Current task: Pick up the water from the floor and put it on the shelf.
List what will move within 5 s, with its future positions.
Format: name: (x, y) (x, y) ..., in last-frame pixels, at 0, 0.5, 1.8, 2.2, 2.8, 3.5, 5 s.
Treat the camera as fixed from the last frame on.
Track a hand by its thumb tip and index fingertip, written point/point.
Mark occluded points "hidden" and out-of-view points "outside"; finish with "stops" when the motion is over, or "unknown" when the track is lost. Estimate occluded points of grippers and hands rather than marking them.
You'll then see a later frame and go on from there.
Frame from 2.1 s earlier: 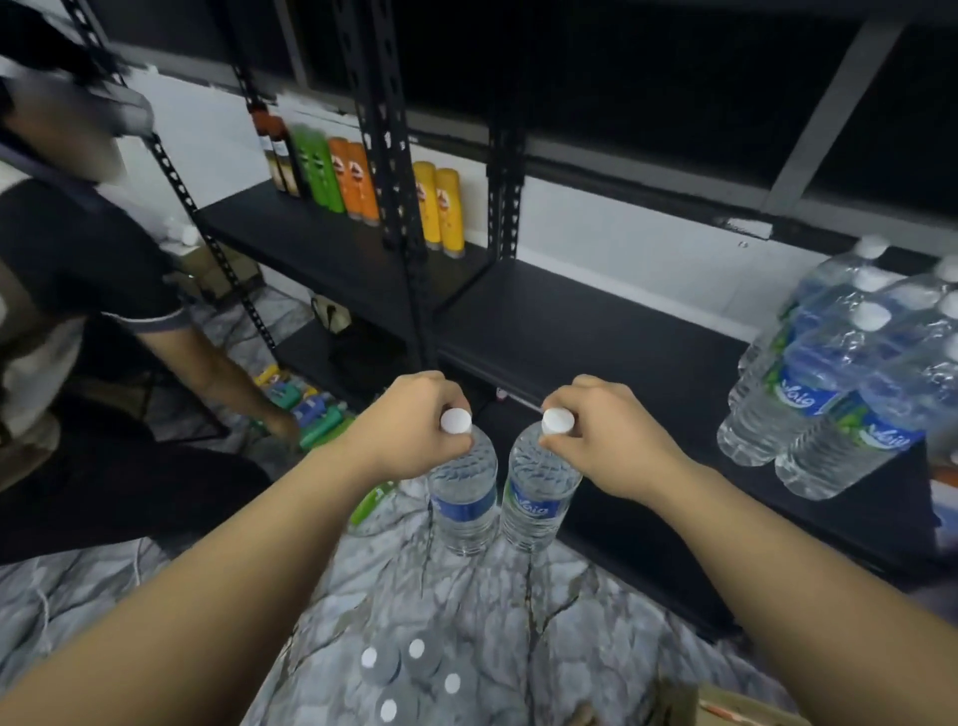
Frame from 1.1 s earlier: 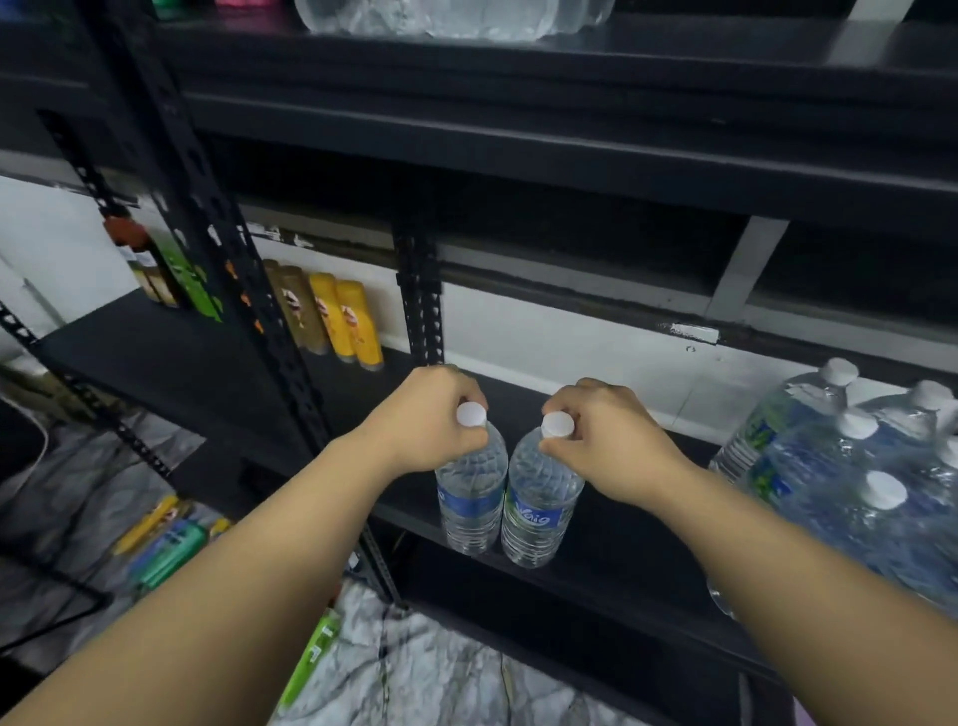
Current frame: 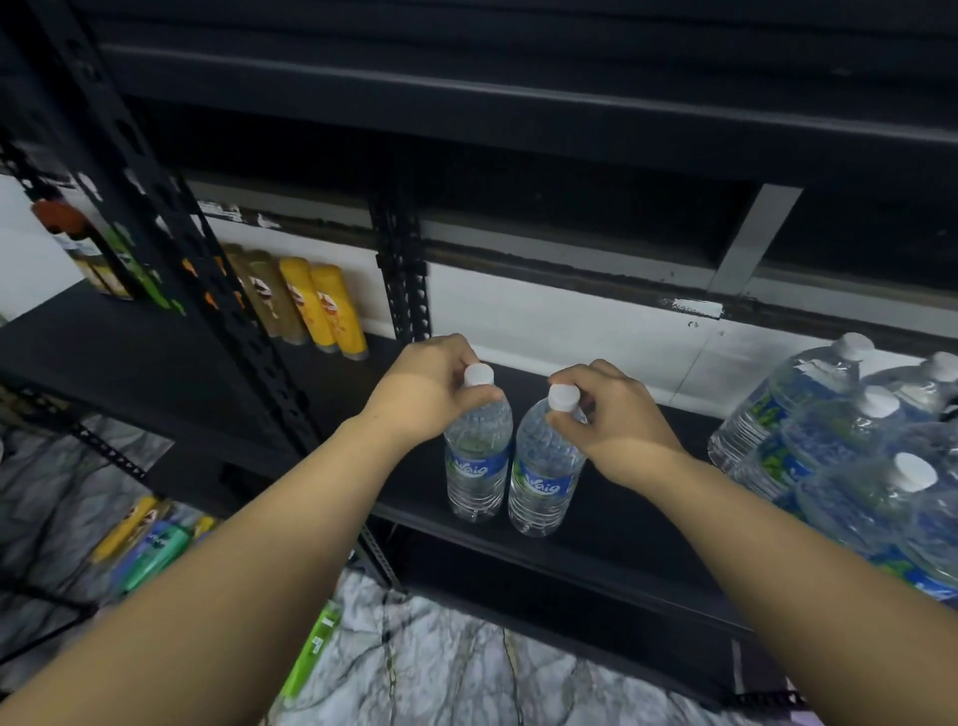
clear water bottle with blue label: (477, 449) (477, 450) (470, 347) (471, 349) (467, 345) (466, 331) (466, 331)
clear water bottle with blue label: (546, 466) (548, 462) (525, 352) (525, 354) (522, 353) (519, 343) (519, 343)
left hand: (499, 392)/(474, 374) (495, 401)/(484, 372) (485, 314)/(478, 281) (482, 319)/(471, 292) (470, 384)/(438, 345) outside outside
right hand: (554, 413)/(547, 386) (546, 428)/(553, 374) (510, 339)/(530, 295) (514, 348)/(530, 305) (524, 377)/(550, 349) outside/(513, 666) outside

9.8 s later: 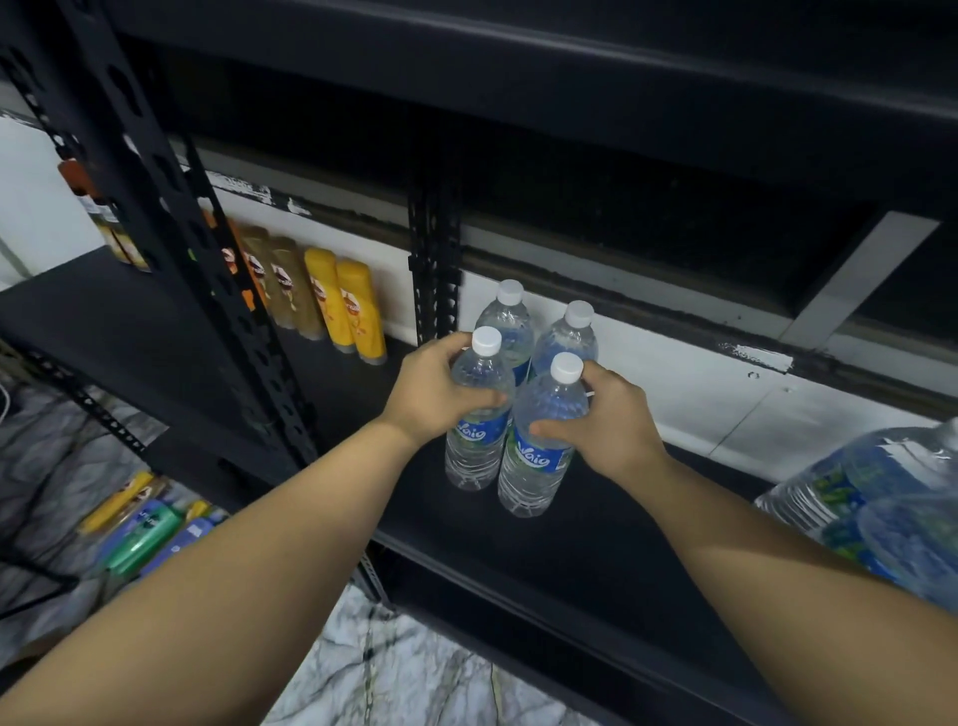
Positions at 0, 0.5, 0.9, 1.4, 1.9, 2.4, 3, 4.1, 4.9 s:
clear water bottle with blue label: (477, 415) (478, 404) (476, 407) (489, 373) stops
clear water bottle with blue label: (543, 440) (541, 425) (541, 428) (551, 394) stops
left hand: (506, 399)/(493, 349) (499, 387)/(491, 340) (505, 403)/(480, 343) (473, 555)/(429, 488) outside outside outside outside outside
right hand: (533, 430)/(554, 381) (535, 414)/(553, 367) (535, 425)/(556, 368) (545, 554)/(569, 492) outside outside outside outside outside

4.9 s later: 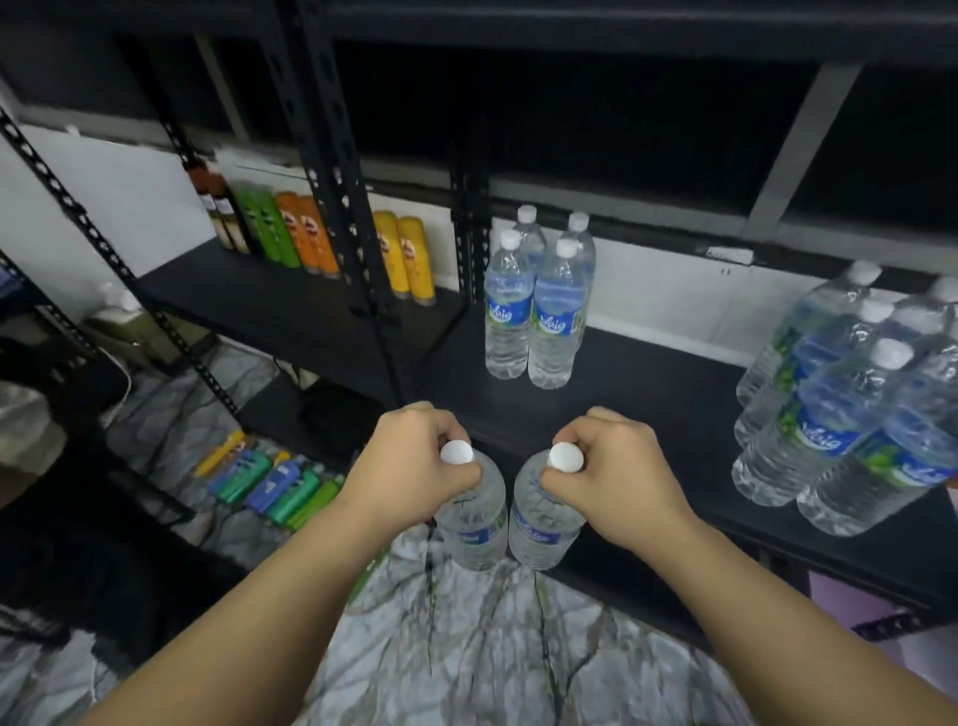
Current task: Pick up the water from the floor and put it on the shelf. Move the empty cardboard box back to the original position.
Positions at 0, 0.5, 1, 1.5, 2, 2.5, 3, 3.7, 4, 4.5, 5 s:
clear water bottle with blue label: (472, 509) (483, 399) (484, 352) (488, 351) (487, 344) (492, 340) (491, 342) (485, 330) (485, 330) (485, 330) hidden
clear water bottle with blue label: (546, 510) (546, 405) (534, 355) (539, 352) (531, 347) (535, 342) (534, 345) (544, 348) (544, 348) (544, 348) hidden
left hand: (471, 470)/(464, 462) (490, 337)/(484, 330) (493, 298)/(491, 293) (496, 295)/(496, 277) (498, 281)/(492, 268) (501, 272)/(498, 262) (502, 279)/(497, 265) (539, 313)/(547, 283) (615, 435)/(620, 397) (749, 704)/(726, 642) outside/(762, 718)
right hand: (555, 474)/(560, 467) (550, 347)/(560, 341) (540, 305)/(546, 303) (533, 295)/(559, 291) (530, 289)/(541, 283) (535, 286)/(545, 282) (535, 288)/(547, 277) (581, 327)/(617, 311) (681, 445)/(715, 422) outside outside

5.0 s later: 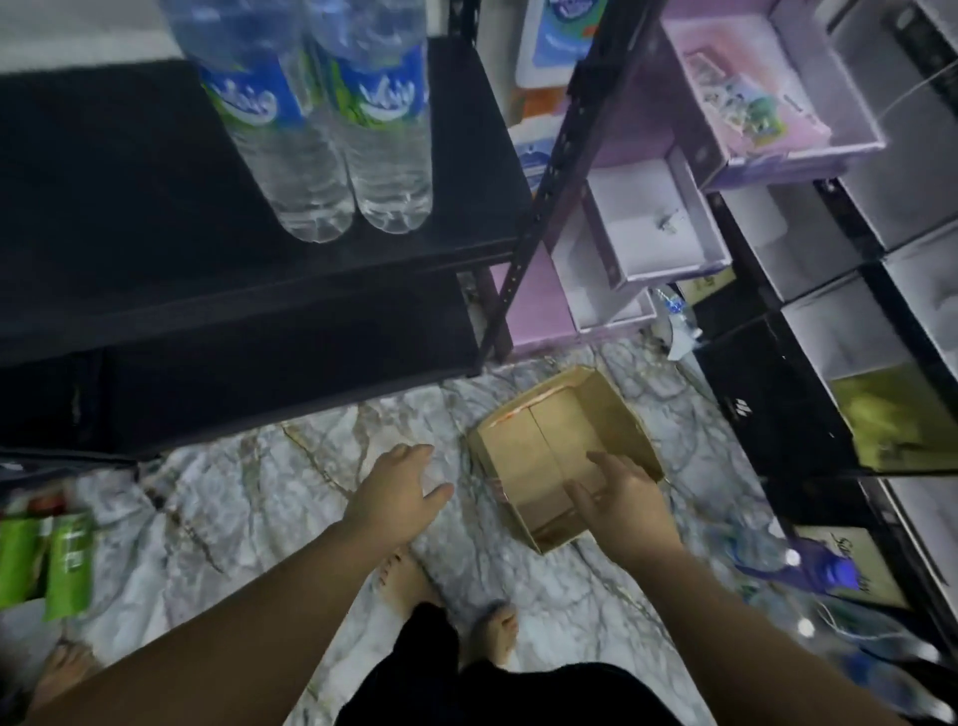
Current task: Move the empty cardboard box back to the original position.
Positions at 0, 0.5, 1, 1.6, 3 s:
empty brown cardboard box: (566, 457) (566, 457) (540, 461) (566, 476) (643, 438)
left hand: (451, 479)/(428, 440) (517, 481)/(474, 464) (514, 479)/(490, 466) (521, 444)/(505, 418) (682, 344)/(685, 336)
right hand: (566, 483)/(586, 457) (602, 446)/(620, 424) (639, 432)/(625, 409) (708, 457)/(701, 426) (782, 480)/(782, 481)

